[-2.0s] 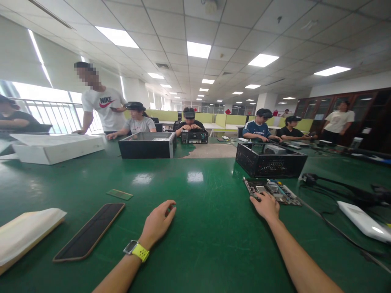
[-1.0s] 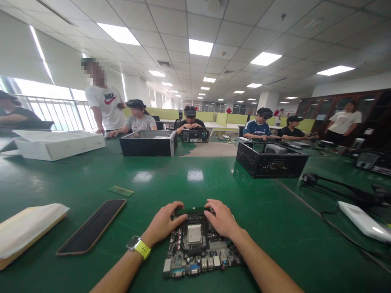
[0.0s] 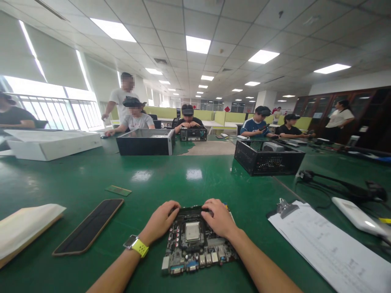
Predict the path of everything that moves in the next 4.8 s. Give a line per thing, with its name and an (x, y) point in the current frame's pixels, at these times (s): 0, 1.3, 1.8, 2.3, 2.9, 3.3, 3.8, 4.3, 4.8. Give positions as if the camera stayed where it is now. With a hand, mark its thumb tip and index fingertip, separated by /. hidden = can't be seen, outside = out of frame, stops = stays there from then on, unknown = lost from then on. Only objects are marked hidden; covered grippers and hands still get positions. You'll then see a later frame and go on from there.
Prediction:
black computer motherboard: (200, 237) (200, 237) (200, 238) (200, 237) (200, 237) (200, 237) (200, 237) (203, 235) (227, 208)
left hand: (179, 210)/(181, 210) (179, 209)/(181, 211) (178, 209)/(181, 210) (179, 209)/(180, 210) (178, 210)/(180, 211) (179, 209)/(180, 211) (179, 209)/(180, 210) (176, 204)/(177, 202) (175, 205)/(176, 203)
right hand: (203, 212)/(201, 210) (204, 212)/(201, 209) (204, 211)/(202, 208) (204, 211)/(202, 209) (205, 211)/(203, 209) (205, 211)/(203, 208) (205, 212)/(203, 209) (154, 276)/(166, 241) (196, 219)/(198, 216)

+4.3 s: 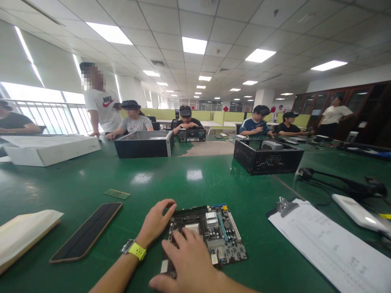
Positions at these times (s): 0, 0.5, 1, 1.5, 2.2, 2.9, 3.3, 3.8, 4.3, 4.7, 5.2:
black computer motherboard: (202, 237) (227, 209) (251, 191) (214, 217) (199, 233) (197, 242) (196, 242) (196, 242) (197, 242) (202, 238) (237, 187)
left hand: (175, 206)/(176, 204) (174, 207)/(175, 205) (175, 208)/(176, 206) (177, 210)/(178, 203) (178, 214)/(180, 205) (171, 217)/(178, 211) (172, 217)/(178, 210) (171, 217)/(178, 210) (169, 205)/(171, 201) stops
right hand: (153, 281)/(165, 244) (195, 221)/(198, 218) (227, 196)/(230, 195) (184, 232)/(188, 225) (206, 214)/(204, 202) (202, 216)/(199, 212) (201, 217)/(199, 212) (201, 216)/(200, 212) (171, 268)/(167, 242) outside/(162, 286) (224, 200)/(219, 198)

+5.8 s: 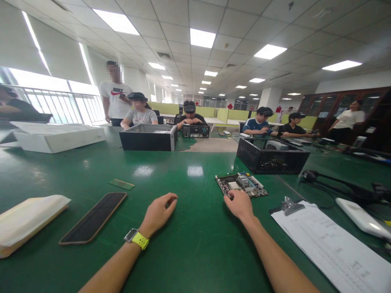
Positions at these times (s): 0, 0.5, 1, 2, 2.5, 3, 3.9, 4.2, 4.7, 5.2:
black computer motherboard: (241, 185) (204, 227) (204, 237) (203, 242) (203, 241) (203, 241) (202, 242) (202, 242) (203, 242) (205, 239)
left hand: (176, 201)/(178, 200) (181, 210)/(184, 195) (179, 212)/(182, 204) (177, 211)/(181, 210) (176, 212)/(181, 209) (176, 212)/(183, 207) (174, 214)/(183, 209) (175, 214)/(182, 208) (175, 214)/(183, 207) (175, 201)/(177, 199)
right hand: (225, 196)/(228, 198) (202, 204)/(200, 199) (207, 210)/(206, 204) (209, 208)/(205, 209) (209, 208)/(206, 208) (209, 208)/(205, 208) (208, 209)/(202, 208) (208, 209)/(203, 208) (207, 208)/(203, 207) (167, 270)/(164, 247)

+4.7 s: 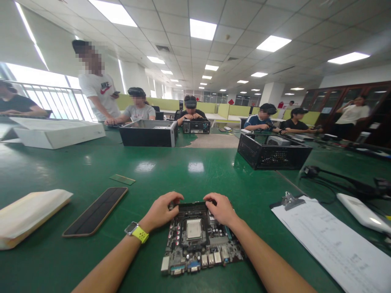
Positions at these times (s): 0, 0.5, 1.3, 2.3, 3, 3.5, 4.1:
black computer motherboard: (203, 235) (205, 232) (246, 180) (204, 220) (202, 244) stops
left hand: (175, 208)/(183, 201) (175, 195)/(177, 194) (175, 197)/(177, 195) (182, 208)/(184, 192) (180, 214)/(187, 199) (175, 211)/(179, 210) (174, 212)/(178, 210)
right hand: (208, 203)/(203, 201) (167, 261)/(165, 240) (232, 190)/(233, 186) (206, 200)/(206, 185) (207, 208)/(208, 201) (210, 208)/(208, 209) (210, 207)/(207, 208)

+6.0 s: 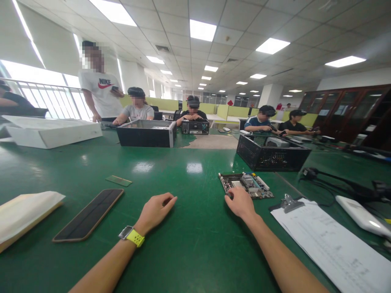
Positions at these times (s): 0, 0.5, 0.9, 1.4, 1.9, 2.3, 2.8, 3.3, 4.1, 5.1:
black computer motherboard: (245, 186) (203, 224) (204, 227) (202, 244) (201, 244) (205, 241) (216, 209) (230, 180) (210, 225) (198, 255)
left hand: (176, 199)/(174, 205) (179, 204)/(179, 192) (180, 210)/(182, 193) (173, 212)/(176, 210) (175, 206)/(177, 208) (171, 195)/(173, 199) (171, 195)/(172, 199) (173, 196)/(173, 200) (181, 217)/(187, 194) (173, 219)/(176, 216)
right hand: (226, 196)/(227, 196) (195, 216)/(190, 203) (209, 202)/(208, 194) (210, 209)/(207, 210) (207, 208)/(204, 203) outside (195, 246)/(198, 239) (224, 196)/(223, 197) (215, 198)/(216, 190) (205, 216)/(202, 218)

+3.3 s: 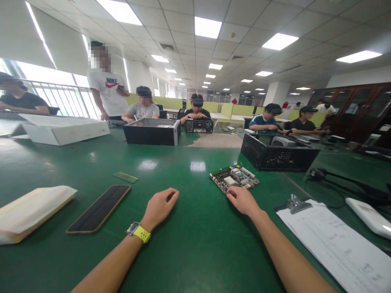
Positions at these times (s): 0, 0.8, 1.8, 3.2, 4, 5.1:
black computer motherboard: (235, 179) (215, 223) (203, 252) (202, 252) (218, 219) (215, 219)
left hand: (178, 194)/(179, 197) (187, 214)/(192, 191) (178, 216)/(182, 213) (182, 199)/(179, 204) (176, 192)/(173, 201) (185, 205)/(186, 195)
right hand: (229, 195)/(227, 195) (220, 197)/(221, 188) (210, 214)/(207, 215) (197, 223)/(195, 215) (182, 259)/(190, 245) (202, 208)/(201, 202)

